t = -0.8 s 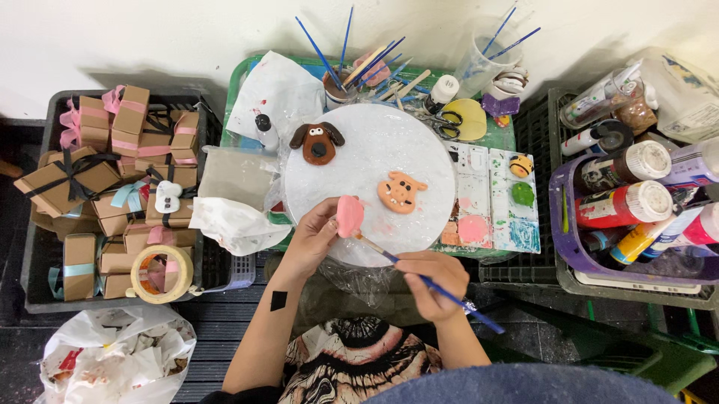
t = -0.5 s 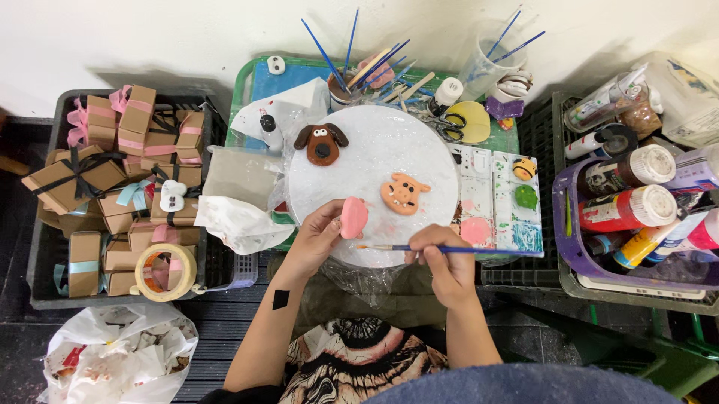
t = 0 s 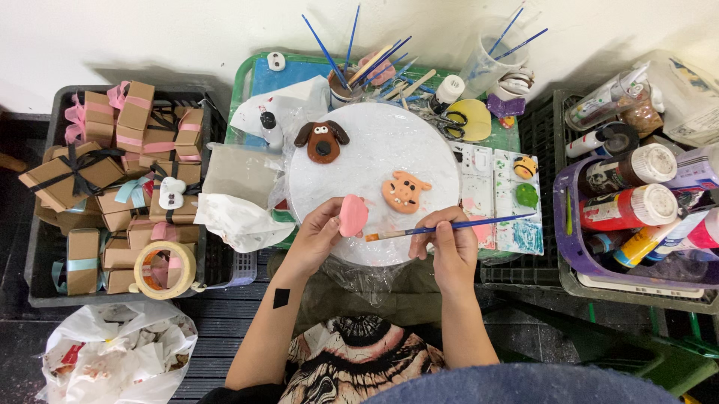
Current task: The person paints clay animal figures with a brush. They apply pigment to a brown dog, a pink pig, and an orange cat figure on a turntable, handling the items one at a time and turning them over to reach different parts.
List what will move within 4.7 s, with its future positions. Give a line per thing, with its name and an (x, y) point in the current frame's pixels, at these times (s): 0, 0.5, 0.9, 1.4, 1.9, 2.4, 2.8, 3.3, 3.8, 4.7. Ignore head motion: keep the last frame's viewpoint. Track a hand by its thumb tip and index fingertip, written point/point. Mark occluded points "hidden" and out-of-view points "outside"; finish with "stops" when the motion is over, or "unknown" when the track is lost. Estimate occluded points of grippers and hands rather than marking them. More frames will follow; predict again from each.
pink clay figure: (353, 215) (191, 238) (222, 243) (219, 242) (213, 245) (381, 197) (386, 206) (387, 208) (387, 207) (381, 215)
blue-handled flat paintbrush: (449, 226) (311, 294) (283, 290) (287, 287) (375, 267) (534, 249) (563, 247) (570, 245) (485, 259) (459, 271)
left hand: (341, 216)/(358, 203) (172, 249)/(186, 227) (204, 254)/(224, 233) (195, 255)/(222, 231) (196, 260)/(214, 230) (362, 199)/(380, 189) (368, 205)/(386, 195) (370, 204)/(391, 197) (371, 207)/(392, 198) (374, 216)/(385, 202)
right hand: (444, 222)/(432, 227) (296, 280)/(297, 279) (268, 277)/(274, 281) (276, 277)/(284, 280) (362, 259)/(367, 259) (522, 230)/(525, 233) (558, 230)/(553, 233) (562, 227)/(557, 228) (464, 244)/(471, 244) (426, 243)/(434, 241)

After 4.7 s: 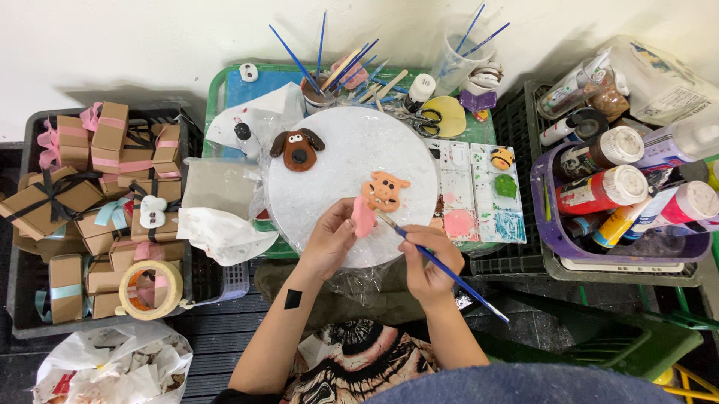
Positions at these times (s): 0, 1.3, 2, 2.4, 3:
blue-handled flat paintbrush: (440, 266) (442, 290) (465, 226) (487, 191) (470, 168)
left hand: (354, 218)/(365, 202) (357, 223)/(358, 198) (363, 236)/(366, 205) stops
right hand: (407, 241)/(413, 239) (411, 265)/(412, 261) (425, 228)/(424, 226) (437, 190)/(434, 191) (434, 175)/(431, 175)

